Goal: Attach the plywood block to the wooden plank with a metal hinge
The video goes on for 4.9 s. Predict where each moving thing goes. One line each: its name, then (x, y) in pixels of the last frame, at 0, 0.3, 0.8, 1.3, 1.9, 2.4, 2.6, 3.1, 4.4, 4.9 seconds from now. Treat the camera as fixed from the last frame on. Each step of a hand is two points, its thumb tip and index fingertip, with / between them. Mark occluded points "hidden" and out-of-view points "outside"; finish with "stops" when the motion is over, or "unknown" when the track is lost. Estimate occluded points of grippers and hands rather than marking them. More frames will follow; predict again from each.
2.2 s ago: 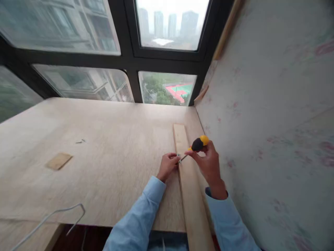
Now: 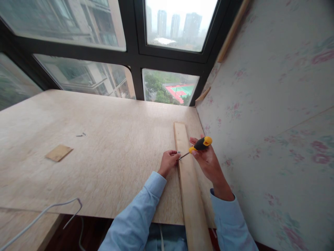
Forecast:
right hand: (193, 150)/(198, 135) (188, 149)/(200, 132) (190, 149)/(200, 133) (192, 152)/(199, 135) (193, 151)/(196, 137) (193, 151)/(196, 138) (187, 148)/(197, 140) (187, 146)/(198, 142) (192, 152)/(194, 140) (192, 150)/(195, 139)

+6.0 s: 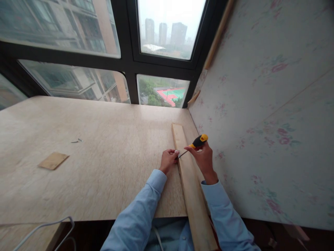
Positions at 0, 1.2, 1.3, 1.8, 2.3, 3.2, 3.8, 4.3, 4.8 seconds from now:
right hand: (186, 146)/(195, 145) (187, 147)/(193, 142) (185, 146)/(195, 141) (191, 147)/(192, 140) (193, 148)/(194, 137) (188, 145)/(197, 141) (189, 145)/(198, 143) (192, 142)/(198, 137) (191, 142)/(196, 136)

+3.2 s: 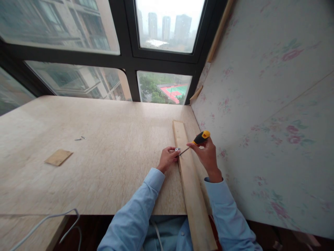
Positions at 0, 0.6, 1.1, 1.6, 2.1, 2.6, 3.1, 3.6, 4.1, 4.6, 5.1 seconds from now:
yellow and black screwdriver: (196, 142) (196, 141) (197, 139) (196, 139) (194, 136) stops
right hand: (188, 143)/(197, 139) (189, 144)/(198, 141) (192, 140)/(199, 135) (191, 140)/(197, 134) (190, 137)/(195, 130) (186, 137)/(194, 129) (183, 136)/(193, 130) (185, 137)/(196, 129) (189, 139)/(194, 128) (188, 141)/(193, 129) (185, 138)/(194, 128)

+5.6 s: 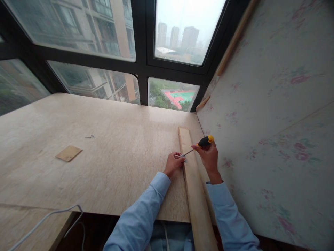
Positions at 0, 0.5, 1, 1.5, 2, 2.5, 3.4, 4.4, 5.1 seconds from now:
yellow and black screwdriver: (200, 144) (200, 144) (199, 144) (199, 144) (199, 143) (211, 149) (207, 163) (208, 166) (208, 166)
left hand: (186, 157)/(182, 156) (187, 158)/(183, 156) (186, 158)/(183, 156) (186, 158)/(183, 156) (187, 157)/(183, 156) (187, 157)/(183, 156) (188, 160)/(186, 156) (188, 162)/(187, 157) (187, 164)/(185, 155)
right hand: (192, 144)/(201, 143) (194, 145)/(198, 143) (195, 147)/(198, 145) (196, 148)/(199, 143) (192, 144)/(197, 141) (207, 150)/(209, 151) (202, 173)/(207, 163) (190, 186)/(196, 172) (191, 184)/(196, 171)

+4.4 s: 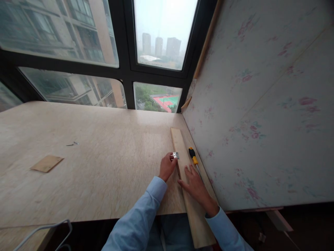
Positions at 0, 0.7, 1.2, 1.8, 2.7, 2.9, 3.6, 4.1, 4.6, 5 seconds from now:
small square plywood block: (47, 164) (47, 164) (47, 164) (47, 164) (47, 164) (46, 167) (55, 151) (132, 152) (161, 161) (166, 156)
left hand: (176, 158)/(175, 154) (175, 160)/(173, 152) (175, 161)/(174, 150) (165, 165)/(167, 158) (60, 169)/(48, 161) (58, 172)/(32, 166) (58, 153)/(54, 153) (138, 159)/(123, 152) (167, 171)/(154, 158) (170, 164)/(160, 154)
right hand: (179, 180)/(184, 167) (180, 178)/(185, 166) (180, 171)/(185, 162) (161, 191)/(162, 196) (147, 185)/(149, 193) (147, 185)/(150, 194) (147, 186)/(150, 195) (148, 193)/(146, 198) (171, 171)/(172, 156) (171, 164)/(171, 150)

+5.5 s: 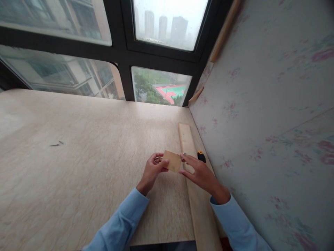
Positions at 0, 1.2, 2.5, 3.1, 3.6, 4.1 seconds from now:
small square plywood block: (172, 161) (166, 154) (172, 157) (176, 154) stops
left hand: (169, 159)/(165, 156) (167, 155)/(162, 155) (172, 157)/(169, 152) (175, 154)/(174, 151) (176, 156)/(175, 152) (180, 154)/(174, 149)
right hand: (181, 170)/(178, 154) (183, 167)/(181, 155) (183, 162)/(182, 152) (181, 162)/(181, 148) stops

